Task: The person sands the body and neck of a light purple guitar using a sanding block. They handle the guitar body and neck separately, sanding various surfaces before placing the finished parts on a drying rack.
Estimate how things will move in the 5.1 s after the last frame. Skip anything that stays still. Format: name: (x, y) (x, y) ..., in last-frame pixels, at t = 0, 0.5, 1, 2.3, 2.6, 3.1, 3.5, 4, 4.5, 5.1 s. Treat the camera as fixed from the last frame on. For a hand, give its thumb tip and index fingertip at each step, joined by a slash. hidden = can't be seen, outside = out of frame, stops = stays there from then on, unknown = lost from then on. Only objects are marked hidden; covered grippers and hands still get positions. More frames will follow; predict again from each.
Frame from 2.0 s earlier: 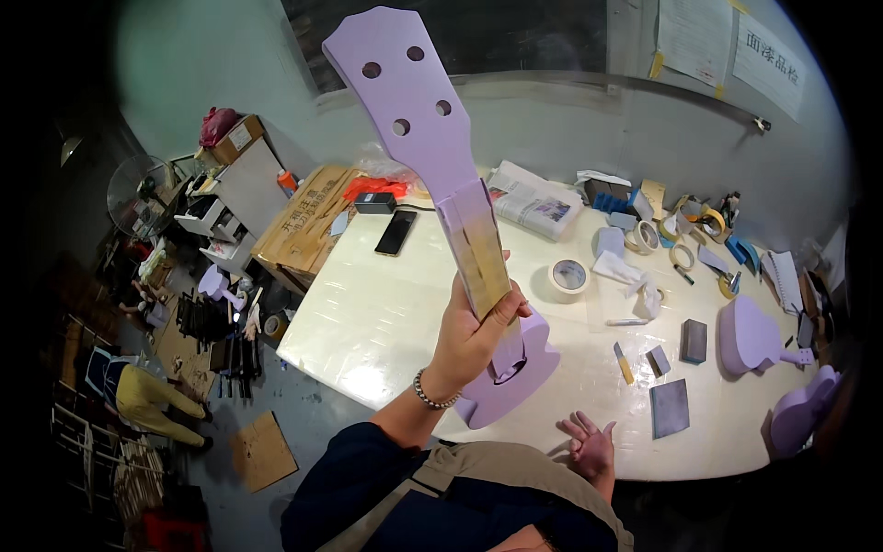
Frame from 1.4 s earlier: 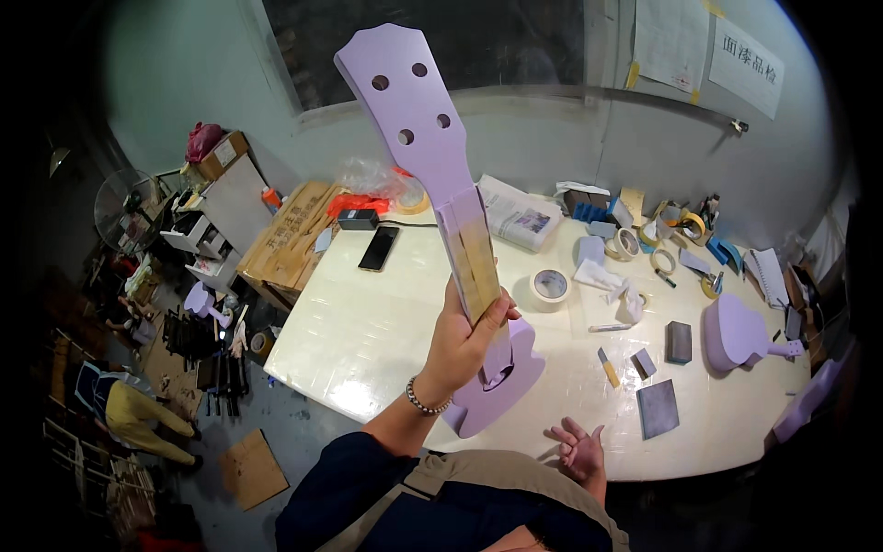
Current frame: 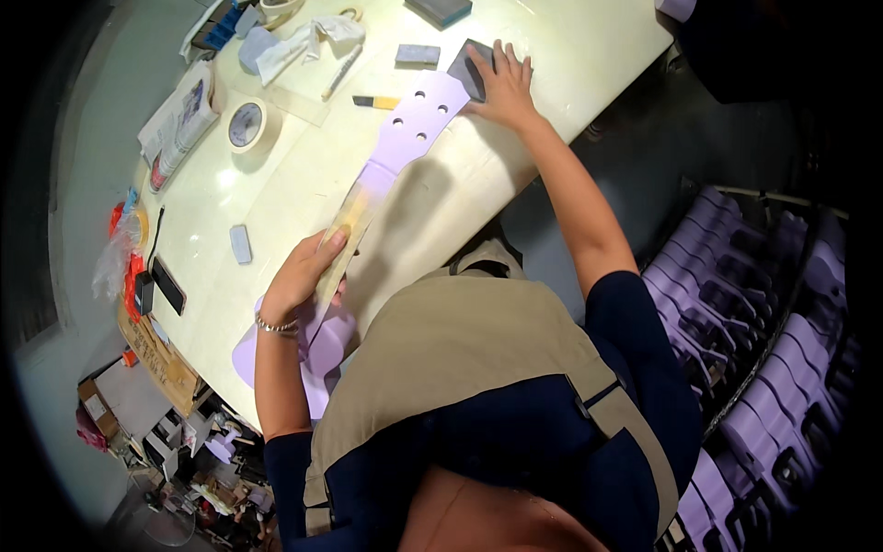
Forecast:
light purple ukulele with taped neck: (350, 228) (391, 207) stops
large square gray sanding pad: (475, 68) (486, 136) (488, 125) (458, 125) (483, 105) (494, 72) stops
small rectangular gray sanding block: (418, 57) (418, 57) (418, 57) (418, 57) (418, 57) (418, 57) (408, 62) (452, 75) (453, 149) (430, 150)
left hand: (343, 230)/(355, 255) (372, 170)/(371, 184) (364, 59)/(370, 59) unknown
right hand: (456, 108)/(468, 49) (491, 171)/(460, 121) (456, 159)/(453, 107) (452, 170)/(431, 123) (462, 141)/(452, 94) (434, 95)/(437, 60) (406, 74)/(415, 63) (469, 72)/(445, 69) (452, 191)/(437, 153) (429, 183)/(409, 162)

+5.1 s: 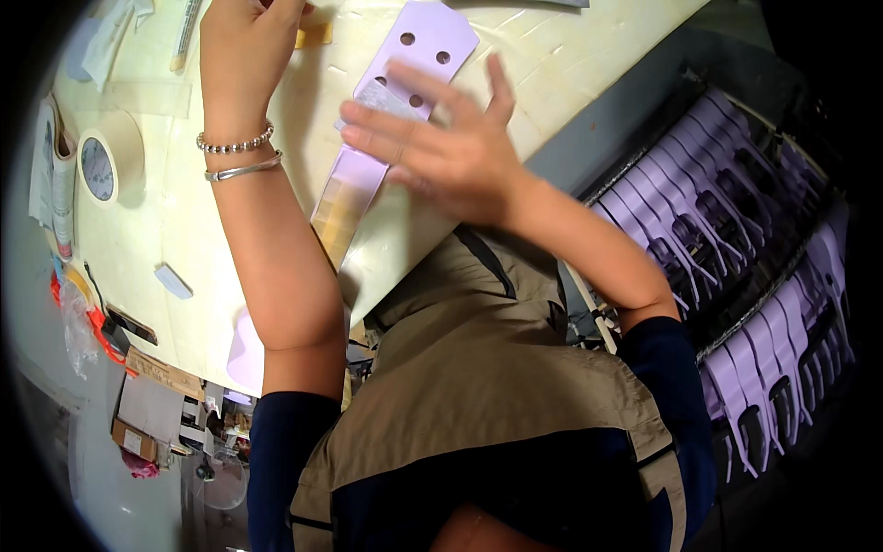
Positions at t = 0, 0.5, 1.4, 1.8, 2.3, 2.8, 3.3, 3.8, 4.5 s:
small rectangular gray sanding block: (382, 110) (387, 106) (423, 40) (401, 120) (400, 110) (394, 96) (404, 104) (416, 133) (443, 81)
right hand: (389, 165)/(347, 139) (388, 172)/(349, 144) (443, 78)/(419, 31) (417, 170)/(378, 133) (400, 156)/(370, 121) (393, 140)/(363, 102) (402, 147)/(371, 106) (407, 167)/(378, 126) (440, 118)/(398, 84)

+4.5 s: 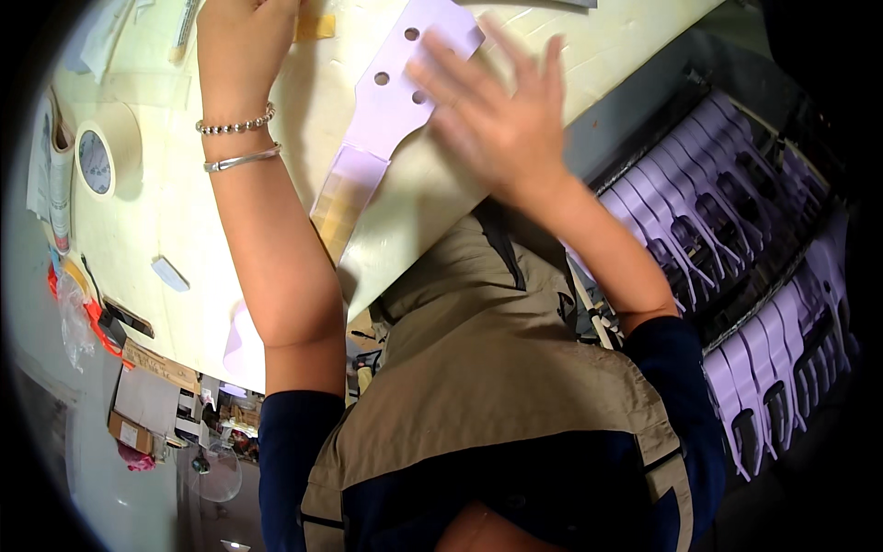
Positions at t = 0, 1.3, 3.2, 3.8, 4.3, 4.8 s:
small rectangular gray sanding block: (448, 76) (457, 92) (439, 82) (446, 56) (451, 49) (445, 76)
right hand: (443, 113)/(402, 77) (466, 139)/(422, 92) (426, 128)/(410, 83) (443, 96)/(450, 51) (453, 80)/(451, 38) (441, 116)/(445, 70)

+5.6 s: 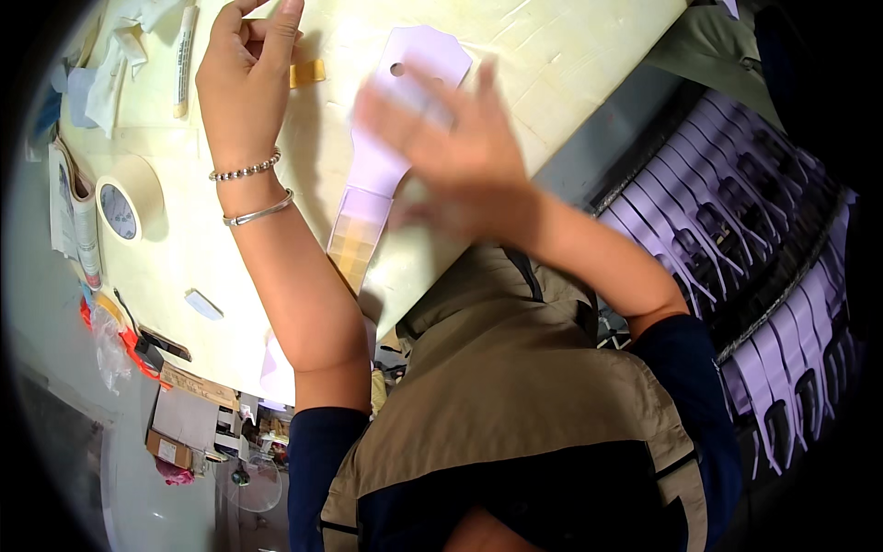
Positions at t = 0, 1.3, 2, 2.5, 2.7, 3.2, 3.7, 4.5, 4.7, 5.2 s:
small rectangular gray sanding block: (403, 108) (430, 132) (419, 157) (409, 138) (398, 126) (417, 159) (400, 126) (399, 126) (409, 161) (405, 103)
left hand: outside outside (306, 1)/(288, 2) outside outside/(293, 2) (313, 0)/(293, 1) outside/(286, 1) (315, 1)/outside stops
right hand: (387, 200)/(362, 116) (430, 176)/(388, 141) (427, 205)/(388, 171) (419, 193)/(376, 155) (411, 173)/(368, 133) (427, 214)/(389, 173) (416, 182)/(376, 142) (415, 174)/(373, 131) (420, 210)/(384, 179) (413, 148)/(375, 114)

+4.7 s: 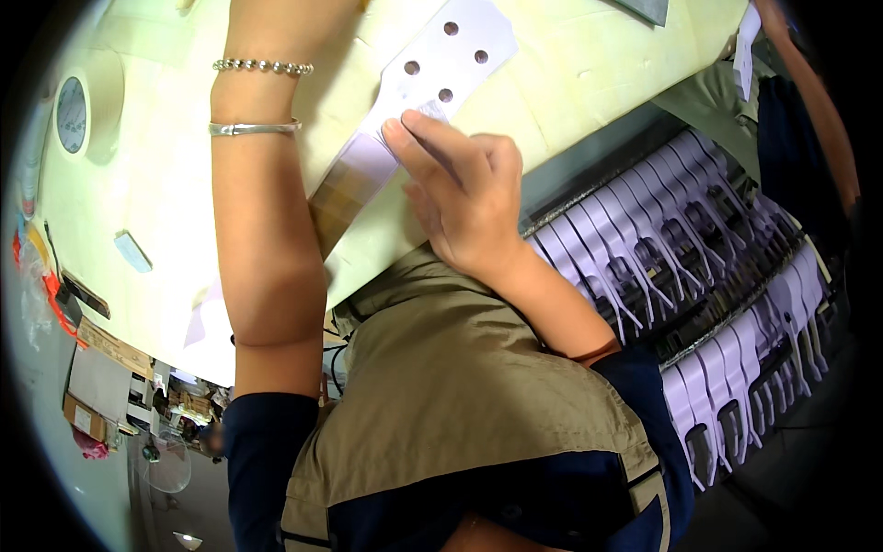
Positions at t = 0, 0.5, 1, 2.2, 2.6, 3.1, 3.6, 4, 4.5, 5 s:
small rectangular gray sanding block: (418, 127) (432, 67) (469, 89) (502, 61) (559, 40) (461, 108) (467, 94) (442, 105) (432, 108) (439, 119)
left hand: outside outside outside outside (501, 9)/(484, 11) outside outside outside outside outside
right hand: (409, 183)/(392, 138) (418, 116)/(402, 67) (470, 125)/(458, 87) (582, 38)/(485, 47) (586, 48)/(579, 2) (429, 142)/(441, 95) (446, 138)/(426, 107) (455, 138)/(423, 112) (416, 184)/(406, 126) (384, 229)/(397, 126)

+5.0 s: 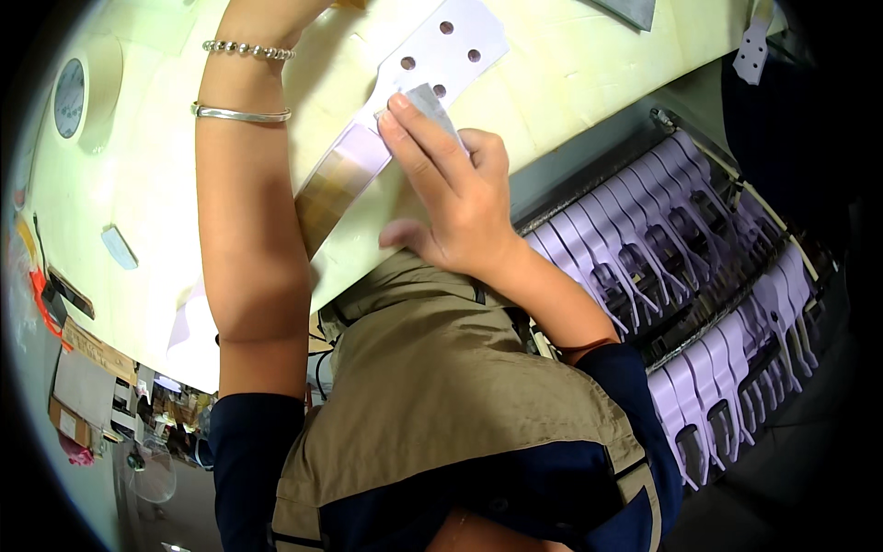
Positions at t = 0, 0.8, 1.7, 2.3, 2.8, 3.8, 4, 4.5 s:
light purple ukulele with taped neck: (326, 196) (326, 196) (326, 196) (326, 196) (326, 196) (292, 165) (290, 173) (295, 218)
small rectangular gray sanding block: (425, 119) (417, 94) (428, 111) (418, 108) (419, 68) (459, 35) (461, 36) (477, 49)
left hand: outside outside outside outside outside (330, 85)/(323, 57) (328, 73)/(321, 47) (352, 100)/(324, 66)
right hand: (371, 228)/(384, 125) (378, 194)/(385, 97) (381, 200)/(390, 105) (386, 209)/(373, 116) (374, 174)/(392, 66) (443, 65)/(452, 32) (446, 64)/(455, 32) (453, 68)/(466, 36)

